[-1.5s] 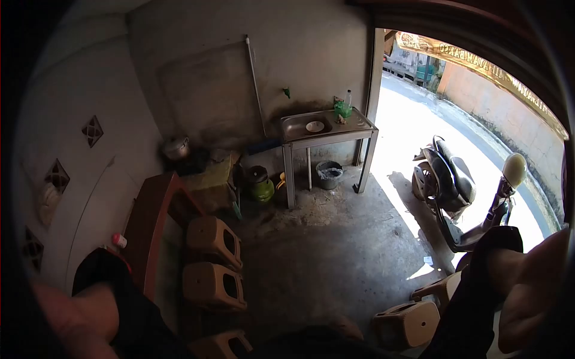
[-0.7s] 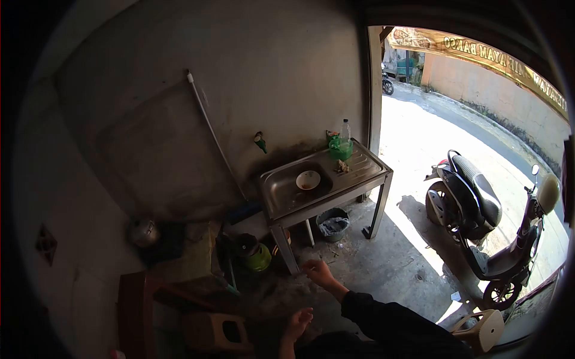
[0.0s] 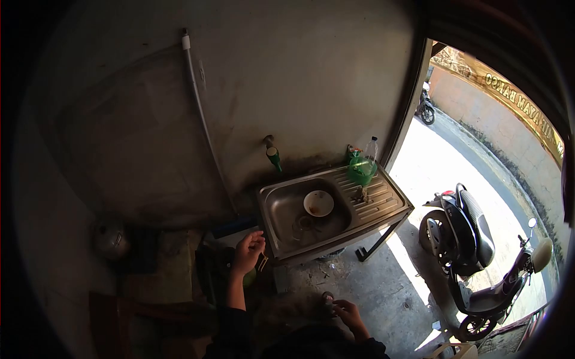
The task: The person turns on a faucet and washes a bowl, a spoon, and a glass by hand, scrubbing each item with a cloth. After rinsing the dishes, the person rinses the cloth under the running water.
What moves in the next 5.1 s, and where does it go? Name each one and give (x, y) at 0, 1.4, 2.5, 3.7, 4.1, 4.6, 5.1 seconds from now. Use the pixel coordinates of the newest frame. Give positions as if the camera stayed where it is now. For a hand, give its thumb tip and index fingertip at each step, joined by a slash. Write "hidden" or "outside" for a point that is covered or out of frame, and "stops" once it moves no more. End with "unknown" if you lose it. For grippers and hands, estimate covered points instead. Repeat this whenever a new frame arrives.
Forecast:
white ceramic bowl: (318, 204) (314, 204) (292, 187) (336, 199) (404, 252) (388, 262) (389, 257)
left hand: (264, 243)/(262, 234) (271, 173)/(266, 164) (278, 153)/(272, 147) (277, 157)/(279, 149) (280, 162)/(276, 147) (289, 310)/(285, 306) (281, 339)/(279, 336)
right hand: (336, 307)/(335, 302) (324, 209)/(320, 208) (298, 198)/(296, 189) (343, 214)/(342, 207) (407, 266)/(407, 258) (391, 268)/(398, 268) (394, 260)/(391, 257)

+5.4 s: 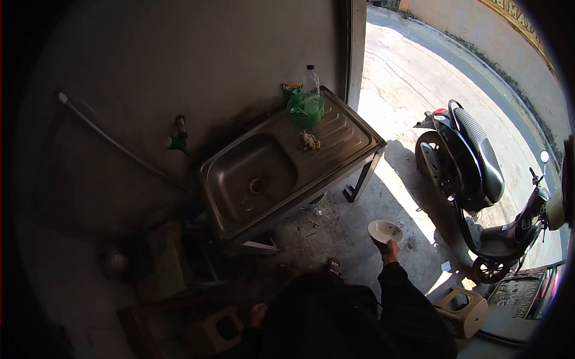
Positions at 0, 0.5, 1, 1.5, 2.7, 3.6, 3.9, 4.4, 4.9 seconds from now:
white ceramic bowl: (385, 232) (307, 200) (247, 175) (246, 182) (241, 175) stops
left hand: (264, 306)/(263, 303) (218, 245)/(218, 241) (209, 253)/(209, 248) (173, 149)/(164, 135) (188, 185)/(179, 182) (211, 273)/(210, 267) (208, 273)/(209, 267) (201, 268)/(202, 264) (202, 269)/(205, 265)
right hand: (388, 240)/(388, 236) (318, 210)/(319, 200) (250, 177)/(254, 174) (254, 179)/(254, 180) (208, 159)/(208, 164) (205, 160)/(206, 164) (212, 171)/(217, 166) (214, 159)/(227, 156) (214, 160)/(223, 158)

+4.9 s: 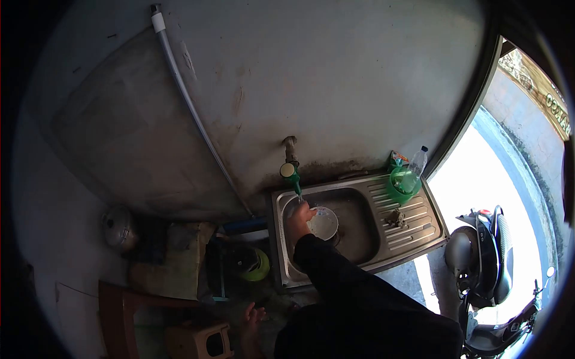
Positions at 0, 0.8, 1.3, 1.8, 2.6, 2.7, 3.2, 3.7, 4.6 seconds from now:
clear drinking glass: (314, 252) (314, 252) (315, 251) (306, 223) (306, 227) (307, 219) (309, 235) (307, 237) (301, 217)
right hand: (309, 203)/(316, 203) (310, 234)/(312, 228) (313, 256)/(315, 242) (300, 229)/(312, 216) (301, 220)/(311, 211) (300, 222)/(311, 208) (312, 222)/(319, 225) (302, 240)/(313, 229) (300, 211)/(300, 214)

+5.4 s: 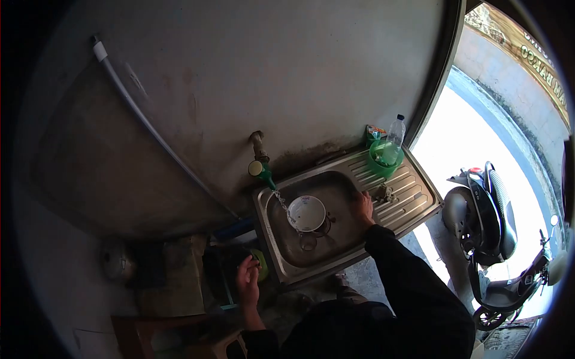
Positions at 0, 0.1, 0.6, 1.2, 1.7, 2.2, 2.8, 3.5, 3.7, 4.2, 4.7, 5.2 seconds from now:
crumpled dishcloth: (384, 193) (384, 193) (382, 192) (387, 199) (377, 221) (375, 239) (379, 241) (383, 244) (382, 243) (379, 235) (365, 226) (363, 219)
left hand: (255, 268)/(250, 257) (258, 236)/(247, 223) (268, 174)/(266, 157) (304, 251)/(293, 237) (334, 350)/(336, 349) (340, 355)/(338, 352) (347, 345)/(346, 339) (346, 349)/(345, 342) (342, 355)/(342, 349) (341, 346)/(341, 339) (331, 346)/(332, 344) (323, 308)/(329, 312)
right hand: (355, 204)/(355, 196) (367, 196)/(370, 186) (381, 191)/(379, 184) (395, 195)/(392, 187) (386, 219)/(381, 212) (384, 236)/(379, 229) (389, 239)/(384, 233) (391, 240)/(387, 234) (390, 240)/(386, 233) (385, 233)/(382, 227) (372, 226)/(369, 218) (370, 224)/(367, 215)

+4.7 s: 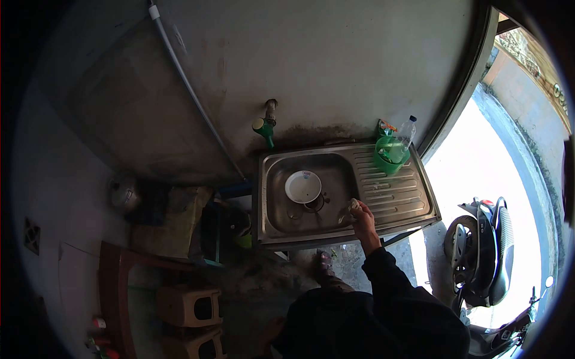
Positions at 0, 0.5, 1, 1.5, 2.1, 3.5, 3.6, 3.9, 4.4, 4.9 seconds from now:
crumpled dishcloth: (350, 209) (350, 202) (367, 194) (382, 183) (397, 169) (323, 191) (322, 193) (324, 191) (322, 183) (311, 178)
clear plastic soap bottle with blue cap: (403, 137) (403, 137) (403, 137) (403, 137) (403, 137) (380, 136) (380, 135) (401, 127) (361, 165) (344, 170)
left hand: (283, 319)/(286, 319) (289, 277)/(293, 285) (330, 258)/(328, 253) (353, 204)/(353, 203) (381, 188)/(379, 186) (311, 197)/(318, 190) (310, 198)/(317, 190) (316, 195)/(319, 186) (313, 182)/(317, 177) (303, 178)/(307, 173)
right hand: (355, 208)/(355, 201) (353, 206)/(353, 198) (369, 198)/(368, 193) (387, 185)/(385, 182) (403, 162)/(404, 158) (382, 146)/(388, 132) (382, 145)/(390, 131) (390, 133)/(402, 121) (371, 172)/(361, 153) (355, 181)/(349, 158)

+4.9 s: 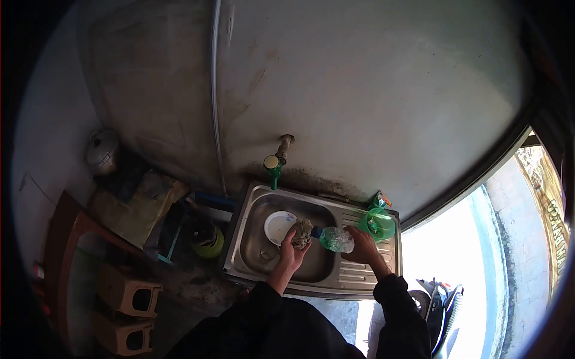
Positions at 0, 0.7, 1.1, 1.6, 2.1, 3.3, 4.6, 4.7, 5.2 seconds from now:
clear drinking glass: (267, 253) (267, 253) (267, 253) (267, 253) (267, 253) (277, 250) (301, 223) (299, 224) (291, 227)
crumpled dishcloth: (302, 233) (283, 242) (294, 243) (283, 243) (281, 242) (313, 249) (302, 236) (300, 236) (297, 240)
clear plastic soap bottle with blue cap: (338, 239) (392, 222) (389, 227) stops
left hand: (294, 231)/(298, 226) (278, 243)/(282, 239) (282, 240)/(290, 238) (282, 230)/(291, 230) (275, 230)/(286, 229) (272, 242)/(270, 243) (306, 231)/(310, 229) (307, 233)/(304, 228) (300, 224)/(299, 227)
right hand: (344, 252)/(347, 230) (386, 219)/(402, 218) (354, 235)/(366, 227) (292, 231)/(290, 232) (287, 226)/(285, 225) (317, 244)/(311, 250) (287, 244)/(285, 238) (284, 247)/(282, 241) (287, 248)/(290, 231)

